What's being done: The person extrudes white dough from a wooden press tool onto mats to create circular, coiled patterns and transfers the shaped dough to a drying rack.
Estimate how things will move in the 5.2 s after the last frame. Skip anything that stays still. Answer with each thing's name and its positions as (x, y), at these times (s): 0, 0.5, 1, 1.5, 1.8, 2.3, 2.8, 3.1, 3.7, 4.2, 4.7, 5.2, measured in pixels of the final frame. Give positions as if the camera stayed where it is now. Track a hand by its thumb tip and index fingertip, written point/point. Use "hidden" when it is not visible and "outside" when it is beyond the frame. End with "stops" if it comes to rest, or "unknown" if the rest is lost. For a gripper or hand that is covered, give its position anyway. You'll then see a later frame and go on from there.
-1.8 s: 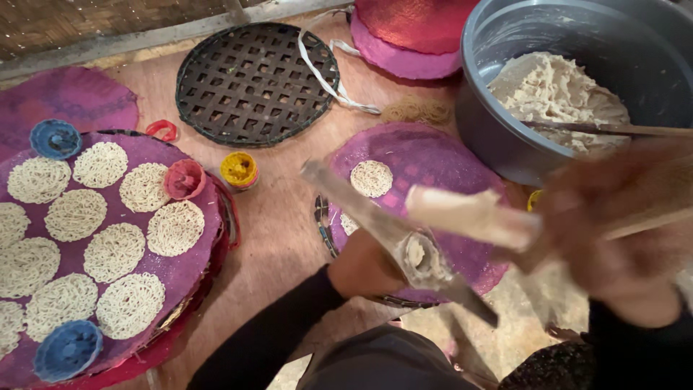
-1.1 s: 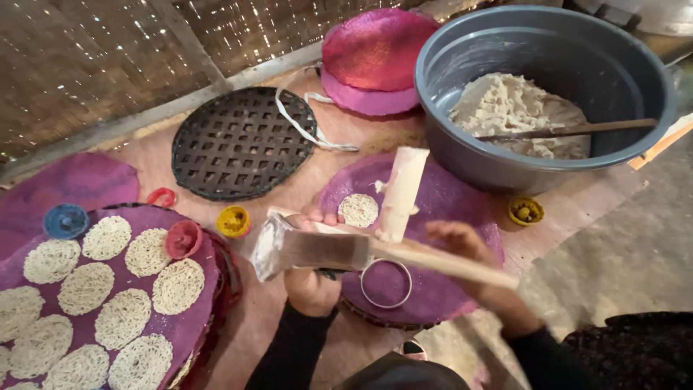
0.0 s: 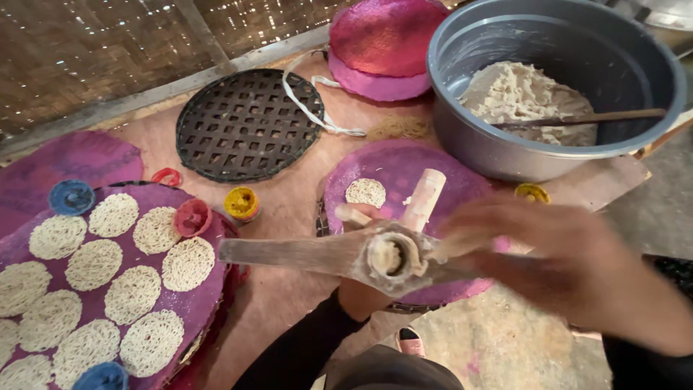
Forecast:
dark wooden press barrel with handles: (388, 257) (400, 259) (418, 273) (445, 287) (452, 287) (423, 276) (424, 288) (411, 262) (413, 161) (387, 195) (355, 187) (248, 221)
light wooden plunger with handles: (406, 227) (414, 214) (431, 205) (427, 215) (434, 215) (404, 196) (390, 206) (373, 198) (371, 132) (305, 163) (293, 174) (360, 193)
long wooden dough spatula: (581, 119) (581, 119) (579, 108) (540, 73) (548, 87) (587, 79) (544, 92) (566, 112) (534, 151) (496, 211) (436, 215) (559, 117)
left hand: (404, 255)/(404, 236) (420, 249)/(412, 231) (437, 233)/(423, 225) (455, 254)/(439, 247) (467, 250)/(449, 247) (396, 235)/(381, 214) (409, 258)/(369, 220) (361, 258)/(348, 222) (421, 138)/(389, 129) (368, 163)/(337, 164) (373, 166)/(342, 162) (309, 201)/(287, 190)
right hand: (468, 266)/(449, 224) (456, 261)/(429, 232) (575, 111)/(557, 94) (535, 75)/(537, 80) (523, 98)/(522, 100) (555, 89)/(550, 90) (528, 104)/(532, 104) (533, 118)/(531, 113) (575, 148)/(550, 142) (514, 223)/(477, 192) (476, 239)/(471, 220) (558, 156)/(553, 146)

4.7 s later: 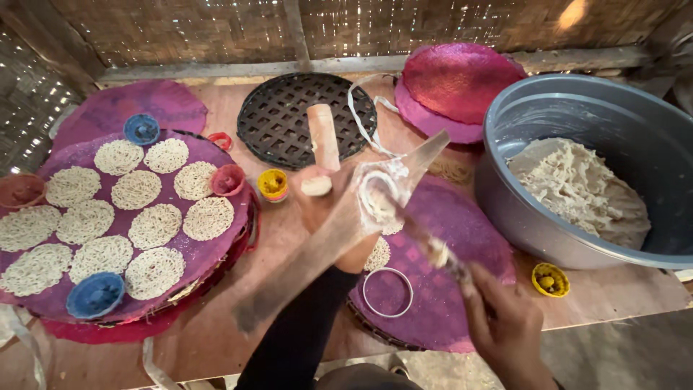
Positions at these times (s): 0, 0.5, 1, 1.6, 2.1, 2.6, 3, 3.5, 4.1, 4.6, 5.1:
dark wooden press barrel with handles: (374, 198) (273, 193) (320, 213) (375, 294) (396, 291) (405, 278) (387, 279) (401, 286) (367, 275) (382, 276) (399, 263)
light wooden plunger with handles: (325, 168) (376, 206) (443, 285) (466, 277) (445, 282) (449, 261) (417, 267) (427, 270) (394, 266) (406, 263) (443, 262)
long wooden dough spatula: (444, 258) (598, 210) (565, 199) stops
left hand: (397, 186)/(370, 172) (330, 195)/(315, 180) (369, 234)/(360, 213) (393, 314)/(391, 289) (417, 306)/(417, 285) (288, 175)/(351, 160) (299, 195)/(316, 205) (315, 207)/(330, 214) (289, 201)/(303, 204) (305, 203)/(316, 208) (392, 284)/(398, 232)
right hand: (471, 290)/(472, 270) (583, 244)/(583, 234) (480, 257)/(446, 232) (439, 329)/(478, 244) (470, 318)/(446, 303) (509, 292)/(483, 314) (458, 281)/(446, 304) (463, 283)/(472, 326) (422, 282)/(435, 311) (431, 278)/(456, 309) (471, 281)/(468, 297)

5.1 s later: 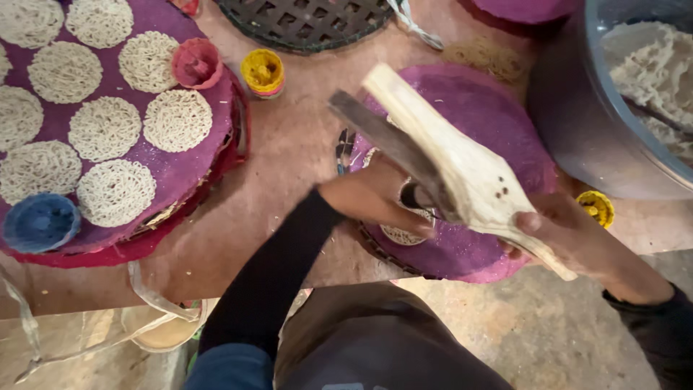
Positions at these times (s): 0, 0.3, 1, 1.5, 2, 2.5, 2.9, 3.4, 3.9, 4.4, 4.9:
dark wooden press barrel with handles: (435, 190) (414, 183) (404, 178) (449, 199) (547, 185) (509, 180) (460, 183) (420, 210) (401, 216) (417, 211) (389, 204)
light wooden plunger with handles: (487, 191) (460, 154) (437, 142) (499, 199) (598, 191) (553, 191) (503, 192) (465, 212) (439, 211) (458, 205) (430, 200)
thin ring mold: (406, 220) (406, 220) (459, 212) (400, 224) stops
round woven tray with purple mesh mat: (452, 173) (452, 173) (452, 173) (452, 173) (447, 177) (453, 186) stops
left hand: (429, 217)/(444, 154) (453, 208)/(458, 163) (437, 199)/(436, 140) (458, 231)/(456, 200) (418, 289)/(421, 278) (374, 263)/(379, 250) (375, 199)/(370, 144) (324, 76)/(355, 109) (314, 108)/(327, 133) (336, 118)/(341, 141) (278, 110)/(315, 106)
right hand: (524, 219)/(506, 231) (450, 239)/(458, 205) (459, 242)/(471, 207) (510, 280)/(488, 257) (564, 270)/(540, 246) (535, 261)/(518, 248) (508, 266)/(494, 248) (505, 240)/(477, 252) (467, 234)/(477, 269) (487, 234)/(529, 263) (457, 231)/(472, 239)

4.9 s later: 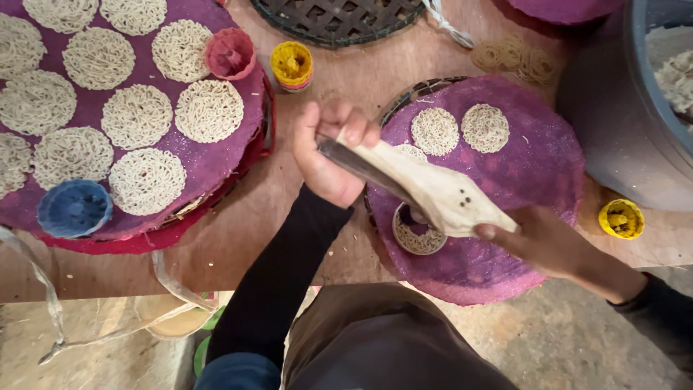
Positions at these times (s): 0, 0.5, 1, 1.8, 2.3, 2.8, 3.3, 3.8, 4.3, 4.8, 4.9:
dark wooden press barrel with handles: (412, 204) (428, 206) (450, 186) (495, 200) (465, 205) (418, 241) (452, 230) (519, 250) (536, 262) (562, 207) (555, 206)
light wooden plunger with handles: (455, 202) (473, 209) (501, 197) (646, 214) outside (544, 119) (479, 130) (511, 144) (533, 146) (541, 118) (538, 120)
left hand: (307, 105)/(345, 102) (418, 197)/(430, 186) (410, 229)/(402, 189) (459, 239)/(479, 220) (475, 242)/(488, 202) (466, 190)/(454, 131) (400, 198)/(423, 168) (513, 218)/(502, 206) (550, 232)/(545, 201) (576, 192)/(558, 151) (572, 186)/(547, 148)
right hand: (479, 233)/(492, 242) (494, 242)/(491, 239) (516, 232)/(506, 223) (608, 159)/(653, 127) outside (663, 116)/(621, 109) outside outside (681, 117)/(668, 118) outside outside

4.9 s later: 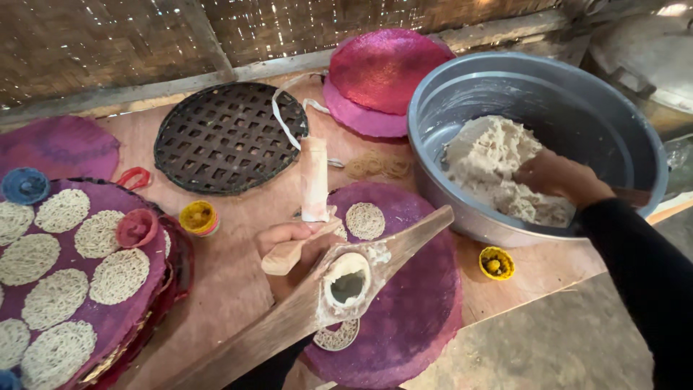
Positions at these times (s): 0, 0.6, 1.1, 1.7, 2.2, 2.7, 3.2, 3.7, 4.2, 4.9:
dark wooden press barrel with handles: (348, 285) (340, 270) (275, 296) (271, 270) (248, 255) (277, 271) (174, 315) (199, 284) (293, 336) (264, 315)
light wooden plunger with handles: (311, 230) (281, 229) (192, 265) (193, 246) (171, 238) (209, 257) (209, 242) (312, 344) (426, 289) (291, 267)
long wooden dough spatula: (568, 184) (516, 230) (385, 362) (358, 310) (365, 309) (374, 305) (535, 183) (494, 178) stops
left hand: (356, 266)/(325, 246) (325, 232)/(289, 232) (277, 271)/(246, 275) (242, 240)/(210, 250) (237, 235)/(200, 246) (258, 238)/(222, 251) (246, 243)/(217, 237) (261, 268)/(246, 252) (313, 350)/(303, 323) (297, 334)/(286, 290)
right hand: (513, 176)/(522, 180) (532, 212)/(522, 209) (355, 333)/(329, 296) (410, 306)/(402, 285) (427, 314)/(406, 275) (384, 319)/(378, 307) (541, 190)/(542, 191) (345, 294)/(311, 320) (422, 338)/(420, 284) (349, 305)/(345, 252)

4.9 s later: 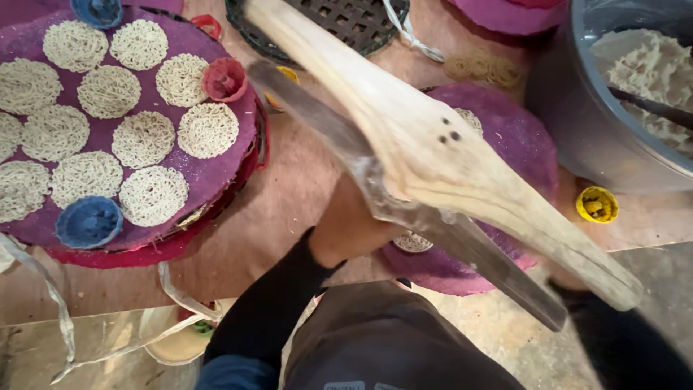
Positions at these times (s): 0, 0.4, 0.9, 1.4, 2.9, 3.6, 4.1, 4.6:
dark wooden press barrel with handles: (388, 197) (382, 199) (358, 184) (430, 208) (416, 206) (408, 192) (369, 170) (363, 163)
light wooden plunger with handles: (431, 152) (421, 166) (381, 145) (493, 206) (453, 201) (453, 172) (399, 133) (381, 122)
thin ring mold: (414, 230) (414, 230) (414, 230) (414, 230) (414, 230) (414, 230) (413, 219) (453, 194)
left hand: (424, 224)/(416, 177) (415, 223)/(408, 178) (389, 202)/(382, 163) (440, 241)/(454, 191) (322, 106)/(344, 110) (437, 209)/(433, 189) (411, 180)/(401, 148) (406, 171)/(400, 147)
right hand: (487, 208)/(471, 154) (417, 250)/(394, 219) (564, 142)/(541, 145) (543, 252)/(483, 259) (500, 220)/(487, 240) (533, 193)/(477, 218) (414, 253)/(421, 196) (437, 218)/(439, 175)

